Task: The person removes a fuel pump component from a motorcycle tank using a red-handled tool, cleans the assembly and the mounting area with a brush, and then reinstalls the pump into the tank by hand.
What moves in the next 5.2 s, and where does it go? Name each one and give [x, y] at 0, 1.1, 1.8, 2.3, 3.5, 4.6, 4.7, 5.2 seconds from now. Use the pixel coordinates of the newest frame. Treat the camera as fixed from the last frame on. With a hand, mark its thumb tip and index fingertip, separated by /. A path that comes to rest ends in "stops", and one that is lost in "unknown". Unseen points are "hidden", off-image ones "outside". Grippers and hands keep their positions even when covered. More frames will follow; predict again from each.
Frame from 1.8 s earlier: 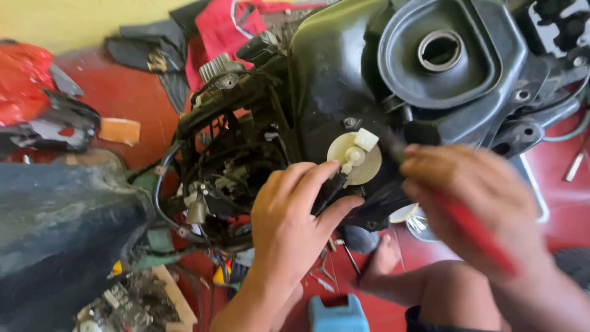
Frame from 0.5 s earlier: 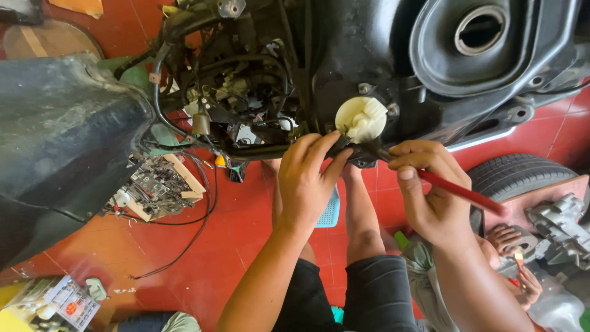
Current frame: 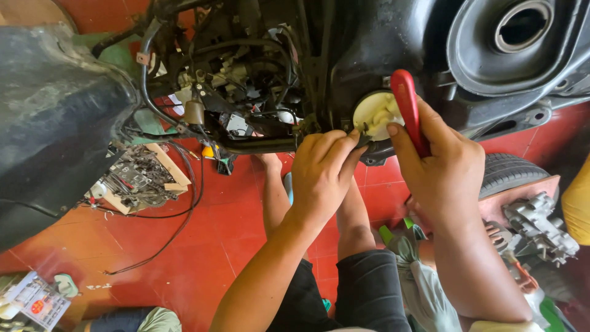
red-handled brush: [415, 134] [420, 130] stops
left hand: [362, 145]/[356, 135] [359, 143]/[357, 129] [359, 143]/[358, 136] [357, 155]/[346, 141] [361, 146]/[353, 140] [365, 146]/[360, 133] [364, 146]/[359, 132] [355, 146]/[358, 126]
right hand: [397, 125]/[410, 96] [396, 122]/[411, 124] [395, 121]/[410, 124] [396, 121]/[410, 127] [394, 119]/[409, 125] [397, 119]/[406, 119] [396, 120]/[408, 122] [395, 122]/[422, 132]

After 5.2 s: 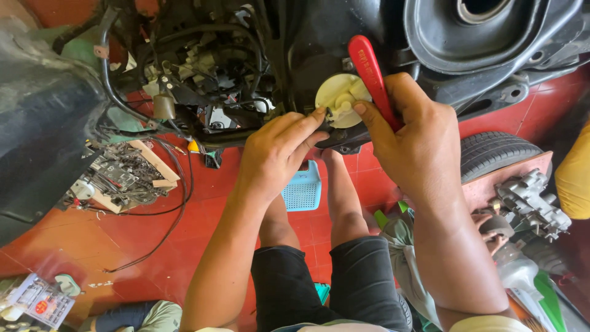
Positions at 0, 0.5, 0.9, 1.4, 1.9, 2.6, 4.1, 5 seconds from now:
red-handled brush: [385, 109] [385, 107] [385, 113] [358, 142] [378, 136] [398, 162] [537, 112] [560, 66]
black rubber fuel filler tray: [475, 14] [475, 14] [475, 14] [475, 14] [475, 14] [475, 14] outside outside
left hand: [324, 134]/[323, 111] [327, 138]/[309, 113] [328, 128]/[321, 121] [325, 134]/[321, 126] [331, 130]/[322, 114] [324, 139]/[314, 112] [425, 20]/outside [421, 26]/[403, 8]
right hand: [360, 105]/[388, 115] [362, 104]/[380, 109] [365, 106]/[376, 82] [346, 137]/[358, 152] [357, 129]/[357, 115] [383, 146]/[374, 114] [530, 91]/[523, 51] [515, 43]/[523, 46]

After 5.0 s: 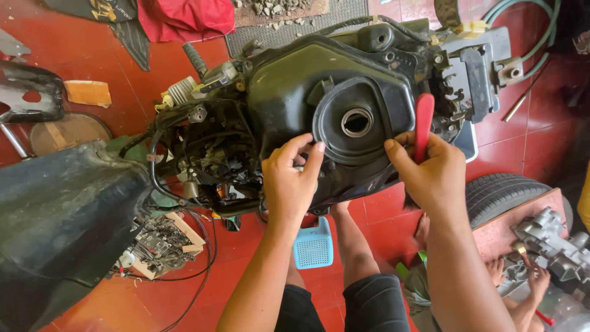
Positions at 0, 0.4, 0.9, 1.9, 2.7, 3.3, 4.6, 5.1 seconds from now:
red-handled brush: [419, 155] [415, 152] [414, 146] [397, 163] [419, 182] [412, 193] [433, 226] [425, 208]
black rubber fuel filler tray: [353, 121] [353, 121] [353, 120] [319, 68] [358, 161] [337, 154] [413, 197] [419, 184]
left hand: [322, 145]/[312, 136] [320, 146]/[315, 142] [319, 146]/[312, 138] [319, 126]/[307, 115] [352, 195]/[362, 197] [302, 177]/[299, 160] [377, 203]/[369, 183] [383, 188]/[378, 179]
right hand: [389, 144]/[397, 144] [390, 144]/[387, 151] [394, 138]/[392, 143] [375, 150]/[398, 165] [395, 174]/[390, 161] [390, 174]/[384, 159] [420, 213]/[423, 202] [421, 199]/[420, 197]

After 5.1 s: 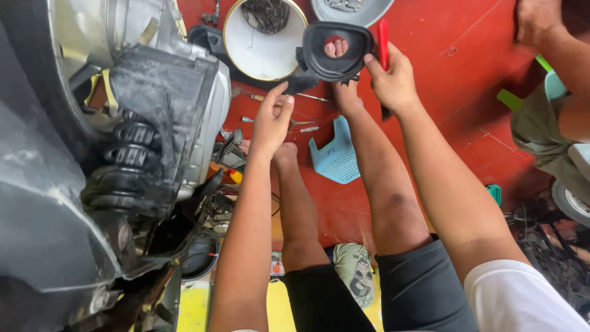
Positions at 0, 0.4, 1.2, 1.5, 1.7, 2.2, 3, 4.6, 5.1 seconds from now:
red-handled brush: [383, 66] [367, 78] [296, 75] [288, 71] [286, 65] [334, 120] hidden hidden hidden
black rubber fuel filler tray: [336, 50] [335, 48] [268, 61] [260, 59] [259, 55] [247, 51] hidden hidden hidden
left hand: [289, 98]/[287, 83] [296, 87]/[294, 82] [276, 130]/[275, 125] [265, 105]/[266, 98] [278, 111]/[277, 106] [287, 163]/[287, 157] [236, 258]/[243, 256] [222, 252]/[231, 239] [177, 282]/[179, 274]
right hand: [369, 57]/[366, 54] [355, 66]/[354, 63] [286, 74]/[292, 78] [280, 72]/[286, 78] [282, 64]/[283, 62] [335, 92]/[316, 110] unknown

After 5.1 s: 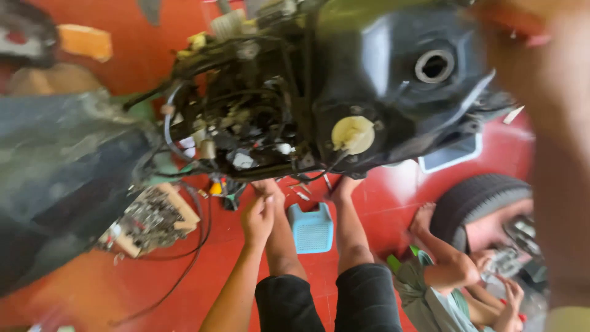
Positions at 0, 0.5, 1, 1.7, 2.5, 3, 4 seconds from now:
red-handled brush: [507, 23] [519, 2] [545, 4] [568, 44] [466, 146] [416, 144] [401, 82]
left hand: [270, 195]/[270, 191] [265, 8]/outside outside outside [270, 63]/[267, 53] [327, 162]/[324, 158] [275, 172]/[261, 158]
right hand: [325, 88]/[322, 78] outside outside [533, 38]/[534, 26] [449, 144]/[440, 134] [400, 143]/[397, 134] [380, 79]/[367, 68]

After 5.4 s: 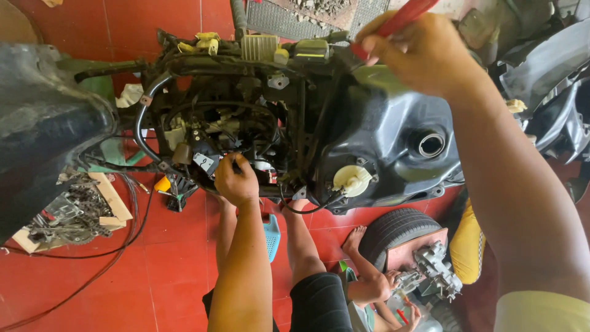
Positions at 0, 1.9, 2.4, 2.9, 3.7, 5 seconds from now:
red-handled brush: [383, 31] hidden hidden hidden [442, 218] [494, 218]

